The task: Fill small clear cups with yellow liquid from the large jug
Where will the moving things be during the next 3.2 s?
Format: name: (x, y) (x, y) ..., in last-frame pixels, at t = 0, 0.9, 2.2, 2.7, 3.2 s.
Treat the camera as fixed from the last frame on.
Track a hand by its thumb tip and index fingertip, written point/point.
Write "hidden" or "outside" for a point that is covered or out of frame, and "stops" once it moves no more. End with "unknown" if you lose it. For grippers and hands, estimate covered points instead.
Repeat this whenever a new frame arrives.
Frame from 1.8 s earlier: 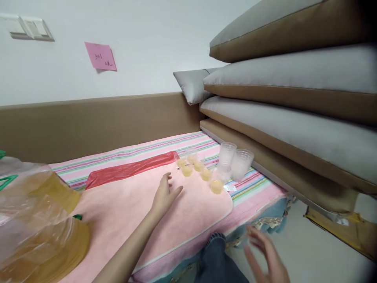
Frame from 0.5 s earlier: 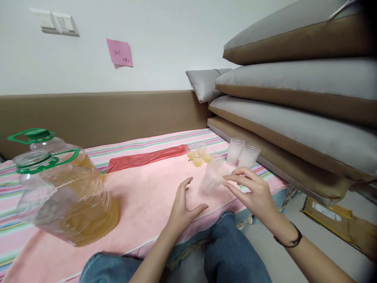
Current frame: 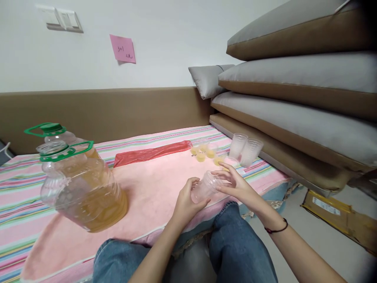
small clear plastic cup: (202, 190) (160, 191) (186, 187) (181, 191) (182, 193)
small clear plastic cup: (210, 183) (192, 187) (245, 169) (244, 173) (244, 173)
left hand: (208, 199)/(200, 181) (163, 199)/(150, 185) (192, 190)/(178, 176) (188, 195)/(170, 179) (118, 200)/(82, 198)
right hand: (217, 187)/(219, 165) (188, 191)/(191, 166) (243, 171)/(247, 166) (252, 188)/(259, 180) (216, 258)/(210, 244)

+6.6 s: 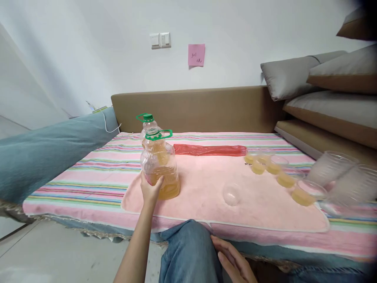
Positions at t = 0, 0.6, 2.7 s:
large open jug with green handle: (160, 167) (151, 168) outside
left hand: (162, 174)/(150, 166) (149, 174)/(144, 170) (367, 280)/(308, 193)
right hand: (221, 255)/(211, 244) (176, 182)/(179, 175) outside

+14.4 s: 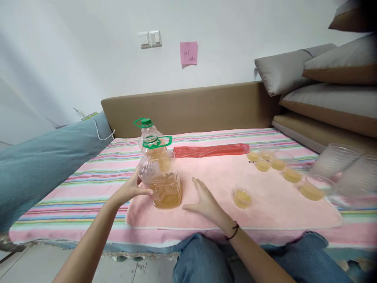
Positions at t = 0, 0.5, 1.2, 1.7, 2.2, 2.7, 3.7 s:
small clear plastic cup: (242, 197) (242, 197) (244, 190) (274, 172) stops
small clear plastic cup: (338, 201) (338, 201) (338, 201) (338, 201) (338, 201) (339, 195) (251, 191)
left hand: (154, 190)/(150, 159) (222, 210)/(208, 189) (257, 191)/(234, 170) (285, 175)/(266, 154) (285, 172)/(266, 155) (281, 175)/(256, 156) (192, 197)/(182, 190)
right hand: (183, 206)/(191, 178) (272, 193)/(265, 187) (268, 215)/(261, 212) (268, 221)/(264, 216) (268, 220)/(264, 215) (354, 195)/(362, 193) (264, 194)/(270, 174)

